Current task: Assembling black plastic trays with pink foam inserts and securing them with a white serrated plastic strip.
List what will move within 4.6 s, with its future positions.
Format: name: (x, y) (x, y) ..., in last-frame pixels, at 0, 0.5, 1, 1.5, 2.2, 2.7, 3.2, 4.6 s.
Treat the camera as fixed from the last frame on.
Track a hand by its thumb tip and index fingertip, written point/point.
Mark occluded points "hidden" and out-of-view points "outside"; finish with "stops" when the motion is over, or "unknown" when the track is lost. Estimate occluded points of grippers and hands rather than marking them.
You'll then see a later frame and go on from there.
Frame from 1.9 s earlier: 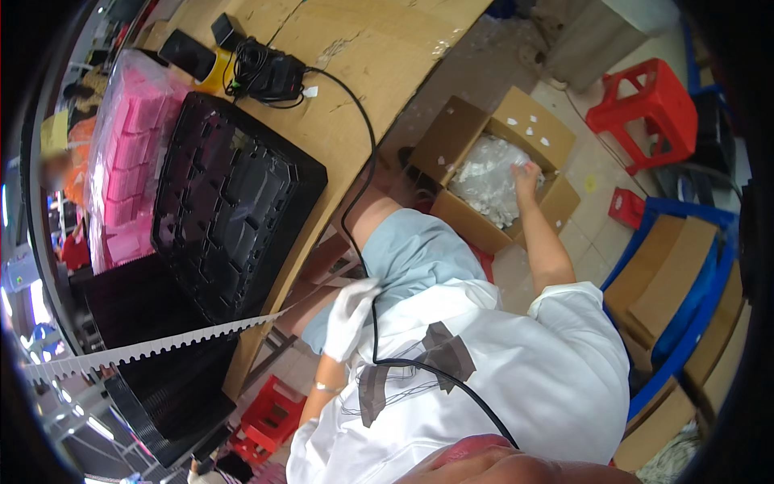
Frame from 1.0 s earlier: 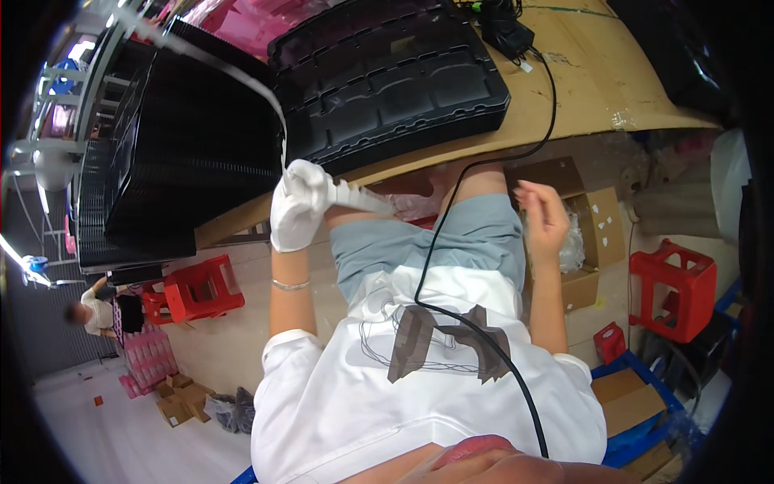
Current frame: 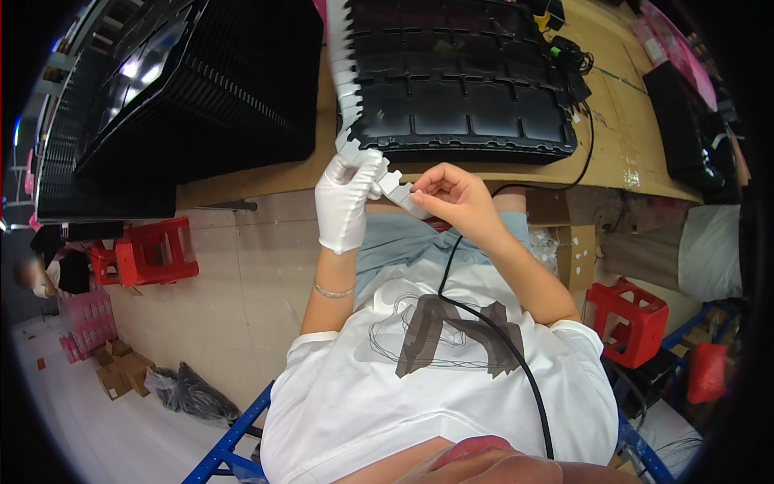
white serrated strip: (350, 115) (305, 97) (292, 94) (301, 101) (311, 80) (298, 62) (308, 47) (361, 27)
left hand: (370, 160)/(371, 154) (296, 153)/(291, 143) (325, 152)/(325, 145) (331, 155)/(326, 143) (327, 134)/(330, 128) (332, 131)/(335, 127) (331, 120)/(334, 116) (376, 93)/(374, 95)
right hand: (416, 201)/(417, 196) (385, 117)/(385, 109) (378, 114)/(381, 107) (384, 124)/(387, 118) (369, 165)/(373, 161) (370, 4)/(371, 1) (367, 7)/(375, 3) (507, 21)/(506, 20)

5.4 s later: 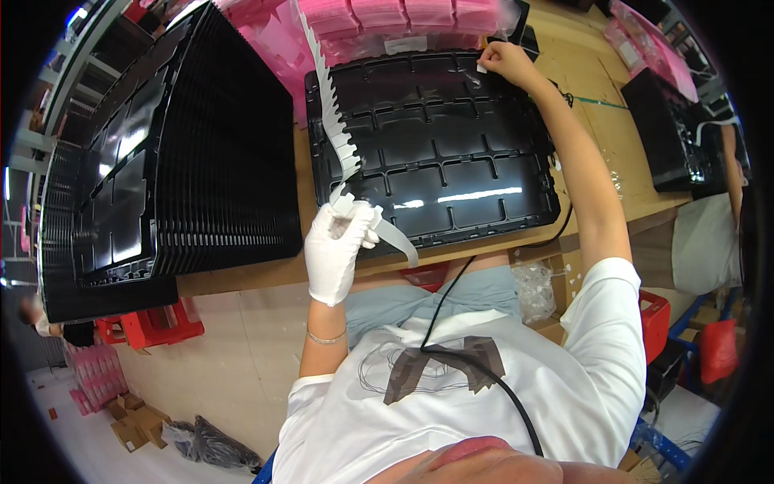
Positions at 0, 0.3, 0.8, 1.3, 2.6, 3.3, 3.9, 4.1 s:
white serrated strip: (341, 143) (340, 147) (372, 143) (343, 158) (372, 160) (394, 142) stops
left hand: (365, 213)/(361, 206) (367, 212)/(363, 208) (417, 218)/(407, 199) (398, 211)/(391, 191) (434, 321)/(430, 300) (398, 69)/(386, 73) (411, 13)/(397, 8) (439, 5)/outside
right hand: (478, 62)/(485, 60) (486, 78)/(490, 77) (437, 230)/(434, 222) (532, 198)/(536, 193) (549, 287)/(548, 287) (440, 13)/(426, 3) outside outside

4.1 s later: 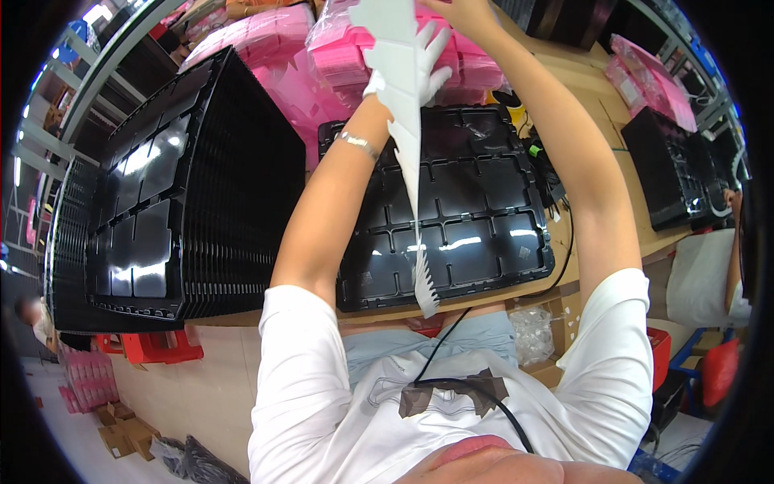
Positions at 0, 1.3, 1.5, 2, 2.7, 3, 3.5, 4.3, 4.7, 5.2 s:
black plastic tray: (440, 203) (440, 203) (440, 203) (440, 203) (440, 203) (440, 203) (440, 203) (353, 201) hidden hidden
pink foam insert sheet: (417, 24) (440, 182) (435, 199) (438, 206) (438, 206) (438, 206) (438, 206) (354, 206) hidden hidden
left hand: (450, 65)/(448, 33) (368, 266)/(350, 258) (366, 271)/(347, 259) (365, 192)/(336, 161) (379, 163)/(357, 155) (368, 309)/(365, 288) (374, 305)/(368, 289) (214, 360)/(182, 324) unknown
right hand: (431, 4)/outside (523, 233)/(531, 228) (523, 236)/(535, 220) (541, 154)/(544, 139) (502, 142)/(504, 124) (542, 272)/(533, 256) (532, 270)/(525, 254) (595, 274)/(595, 246) (610, 290)/(607, 261) (587, 289)/(578, 262)

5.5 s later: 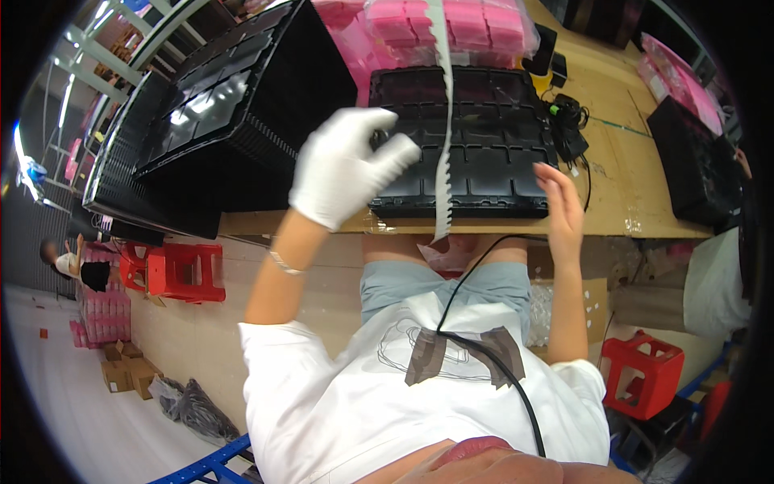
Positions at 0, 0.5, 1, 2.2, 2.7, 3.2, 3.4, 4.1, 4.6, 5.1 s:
white serrated strip: (445, 151) (323, 157) (342, 162) (340, 163) (340, 166) (328, 160) (325, 153) (348, 131) (349, 132) (361, 125)
left hand: (412, 151)/(388, 128) (376, 165)/(392, 164) (380, 188)/(382, 188) (375, 187)/(378, 188) (375, 186)/(378, 187) (363, 177)/(368, 175) (356, 169)/(362, 167) (380, 162)/(383, 161) (380, 163)/(383, 162) (394, 157)/(386, 151)
right hand: (552, 184)/(541, 168) (417, 218)/(420, 216) (409, 213)/(413, 207) (394, 176)/(397, 170) (391, 173)/(394, 167) (384, 196)/(388, 193) (385, 185)/(386, 180) (392, 86)/(398, 81) (393, 91)/(397, 90) (407, 165)/(407, 164)

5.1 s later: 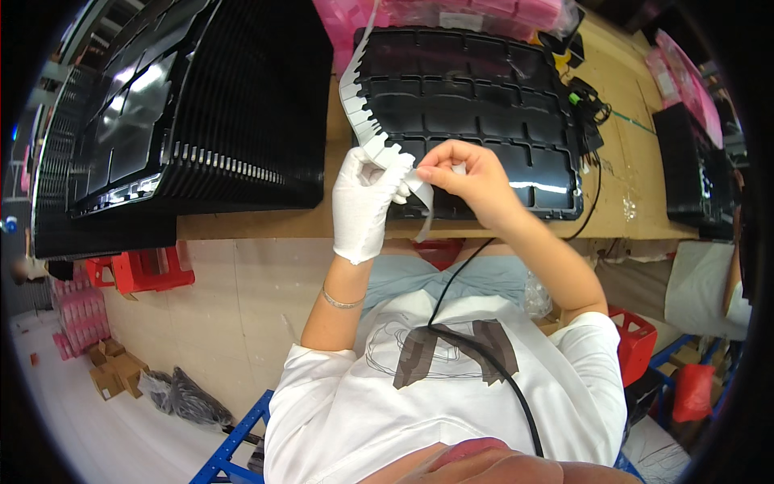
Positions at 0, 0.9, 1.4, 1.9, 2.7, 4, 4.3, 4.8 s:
white serrated strip: (362, 121) (425, 116) (418, 106) (466, 117) (408, 90) (434, 137) stops
left hand: (405, 164)/(393, 154) (446, 181)/(440, 169) (447, 169)/(442, 161) (488, 185)/(478, 163) (430, 152)/(433, 149) (424, 272)/(414, 252) (360, 208)/(358, 201) (459, 17)/(447, 14)
right hand: (421, 175)/(420, 170) (557, 184)/(562, 179) (556, 193)/(562, 189) (505, 192)/(495, 184) (532, 60)/(535, 59) (557, 281)/(554, 280) (592, 284)/(592, 286) outside

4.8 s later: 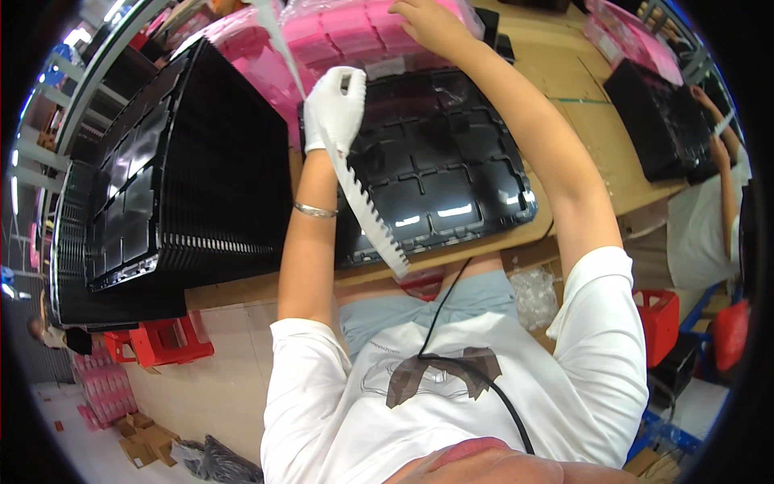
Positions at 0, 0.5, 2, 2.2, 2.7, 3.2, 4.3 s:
pink foam insert sheet: hidden outside (391, 110) (411, 144) (399, 167) stops
left hand: (350, 78)/(343, 78) (340, 41)/(342, 51) (326, 177)/(314, 159) (318, 197)/(304, 181) (332, 222)/(305, 204) (323, 193)/(277, 173) (354, 257)/(347, 243)
right hand: (390, 26)/(390, 14) (380, 28)/(378, 4) (480, 140)/(481, 136) (500, 168)/(504, 161) (492, 174)/(503, 157) (508, 135)/(515, 123) (508, 210)/(502, 195)

